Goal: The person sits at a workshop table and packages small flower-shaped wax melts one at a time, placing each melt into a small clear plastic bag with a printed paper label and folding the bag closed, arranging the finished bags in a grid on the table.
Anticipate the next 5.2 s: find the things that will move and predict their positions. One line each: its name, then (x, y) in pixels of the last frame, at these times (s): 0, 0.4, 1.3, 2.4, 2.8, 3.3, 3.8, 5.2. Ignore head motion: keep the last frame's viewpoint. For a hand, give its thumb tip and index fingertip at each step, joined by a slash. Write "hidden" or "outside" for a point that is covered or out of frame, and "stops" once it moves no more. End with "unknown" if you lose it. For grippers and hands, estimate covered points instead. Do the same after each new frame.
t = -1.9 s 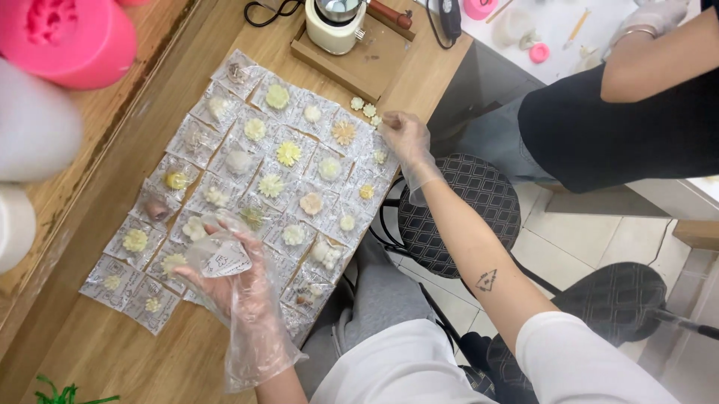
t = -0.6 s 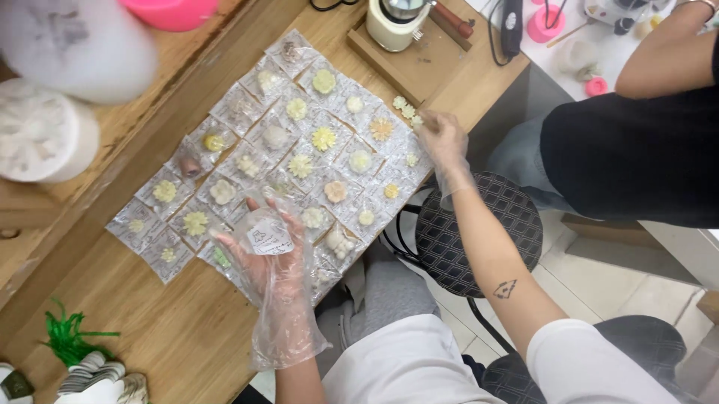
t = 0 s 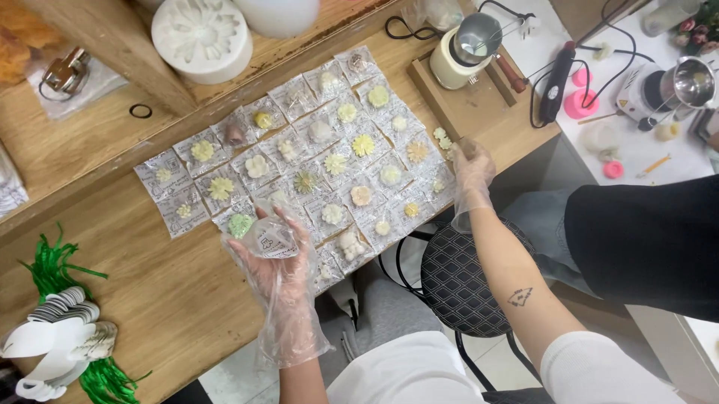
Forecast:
small clear printed plastic bag: (271, 238) (261, 245) (275, 206) (129, 287) (122, 304) (132, 310) (146, 340) (195, 328)
small cream flower wax melt: (453, 150) (454, 154) (456, 165) (166, 302) (128, 328) (119, 310) (134, 335) hidden
left hand: (228, 243)/(257, 210) (213, 256)/(243, 219) (229, 218)/(261, 184) (72, 297)/(89, 236) (60, 306)/(85, 256) (63, 315)/(98, 251) (79, 344)/(135, 270) (171, 339)/(183, 306)
right hand: (454, 149)/(464, 147) (459, 148)/(473, 153) (469, 165)/(466, 167) (173, 317)/(183, 294) (146, 343)/(156, 328) (167, 344)/(171, 326) (211, 372)/(197, 353) (203, 330)/(211, 325)

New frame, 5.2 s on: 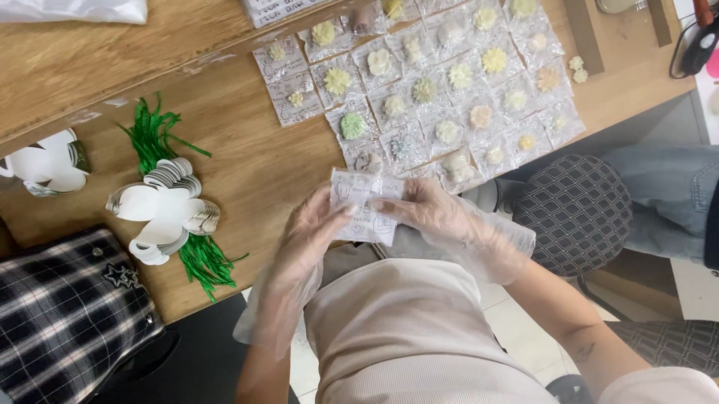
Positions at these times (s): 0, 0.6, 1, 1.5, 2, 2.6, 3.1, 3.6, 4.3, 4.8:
small clear printed plastic bag: (365, 208) (451, 188) hidden hidden hidden hidden hidden hidden hidden hidden
left hand: (350, 211)/(352, 185) (340, 202)/(351, 193) (332, 191)/(349, 185) (349, 211)/(357, 202) (327, 214)/(335, 203) (316, 225)/(330, 209) (325, 201)/(321, 218) (299, 187)/(303, 209) (337, 193)/(335, 177) (364, 225)/(359, 197)
right hand: (378, 209)/(372, 211) (391, 186)/(380, 178) (406, 185)/(387, 181) (404, 188)/(395, 189) (396, 138)/(388, 138) (334, 205)/(342, 193) (342, 206)/(368, 190) (349, 199)/(357, 193) (390, 210)/(399, 182) (371, 199)/(381, 200)

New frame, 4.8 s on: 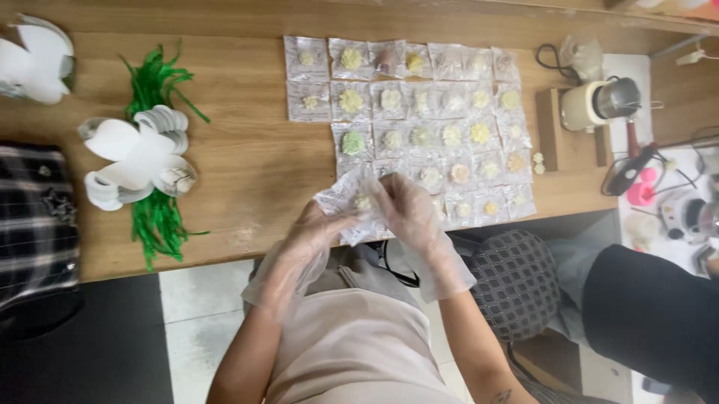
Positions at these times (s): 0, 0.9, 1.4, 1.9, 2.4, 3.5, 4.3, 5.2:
small clear printed plastic bag: (354, 205) (348, 168) (332, 148) (334, 141) (321, 131) stops
small clear printed plastic bag: hidden hidden hidden hidden hidden outside outside (488, 23)
small cream flower wax melt: (363, 203) (350, 168) (334, 150) (335, 140) (325, 129) stops
left hand: (355, 218)/(356, 192) (316, 186)/(327, 184) (303, 169)/(307, 167) (300, 164)/(304, 161) (312, 178)/(316, 183) (400, 168)/(386, 175) (369, 187)/(361, 187) (460, 108)/(453, 42)
right hand: (374, 190)/(382, 195) (363, 176)/(358, 179) (334, 164)/(330, 169) (337, 161)/(332, 163) (354, 165)/(349, 161) outside outside (568, 33)/(544, 43)

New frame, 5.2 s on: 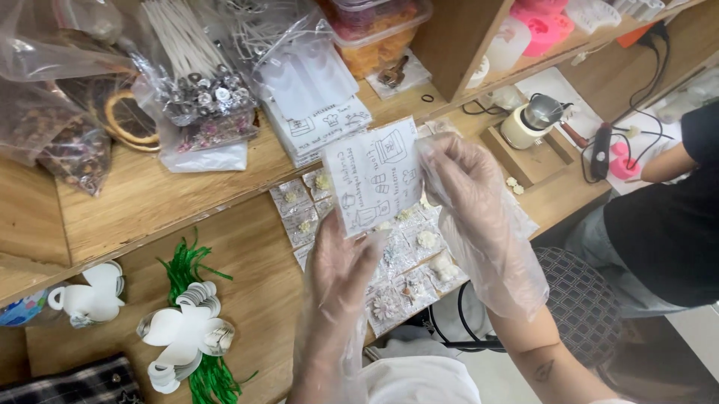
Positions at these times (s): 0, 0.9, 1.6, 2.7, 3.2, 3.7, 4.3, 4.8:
small clear printed plastic bag: (374, 176) (440, 242) (458, 266) (482, 245) (484, 232) outside (436, 237) (418, 228)
left hand: (379, 243)/(361, 194) (442, 242)/(443, 238) (458, 259)/(451, 259) (476, 231)/(477, 232) (525, 195)/(518, 162) outside (442, 259)/(431, 209) (407, 217)/(395, 202)
right hand: (429, 152)/(420, 161) (463, 245)/(463, 216) (489, 252)/(491, 237) (517, 264)/(508, 241) (507, 241)/(509, 246) (718, 198)/outside (455, 241)/(457, 238) (432, 254)/(435, 239)

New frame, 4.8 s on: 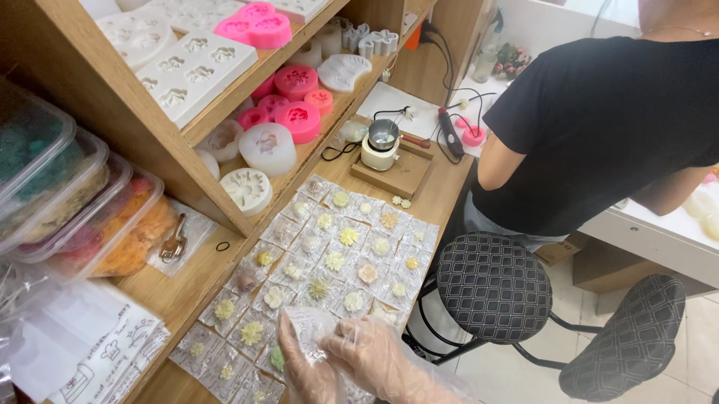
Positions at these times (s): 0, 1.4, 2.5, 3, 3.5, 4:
small clear printed plastic bag: (311, 333) (330, 325) (340, 337) (355, 318) stops
left hand: (296, 327)/(286, 308) (329, 332)/(295, 305) (338, 353)/(298, 332) (355, 331)/(321, 312) (354, 327)/(310, 309) (351, 334)/(306, 321)
right hand: (331, 360)/(325, 344) (342, 330)/(345, 325) (359, 332)/(362, 326) (368, 326)/(370, 319) (372, 309)/(364, 302) (361, 305)/(359, 295)

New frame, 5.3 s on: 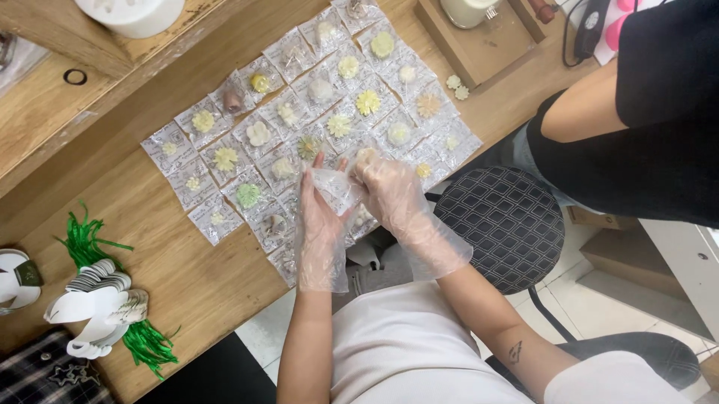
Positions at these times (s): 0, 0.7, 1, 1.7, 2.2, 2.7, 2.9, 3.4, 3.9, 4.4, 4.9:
small clear printed plastic bag: (336, 191) (300, 203) (293, 207) (289, 203) (269, 206) (225, 232) (218, 231) (187, 260) (185, 254) (151, 258) (157, 294)
small cream flower wax melt: (462, 93) (462, 93) (492, 72) (400, 166) (215, 354) outside outside outside outside outside outside
left hand: (304, 170)/(321, 153) (265, 197)/(290, 175) (260, 204)/(286, 181) (250, 202)/(277, 174) (230, 213)/(250, 184) (188, 232)/(208, 197) (181, 236)/(202, 200) (166, 238)/(192, 199) (170, 230)/(189, 202) (105, 255)/(131, 195) (61, 325)/(112, 222)
right hand: (351, 184)/(354, 174) (468, 90)/(492, 89) (468, 86)/(492, 85) (486, 109)/(491, 104) (374, 174)/(384, 162) (223, 283)/(219, 275) (212, 282)/(206, 278) (193, 317)/(172, 307) (189, 292)/(189, 275) (171, 300)/(184, 270) (190, 295)/(210, 282)

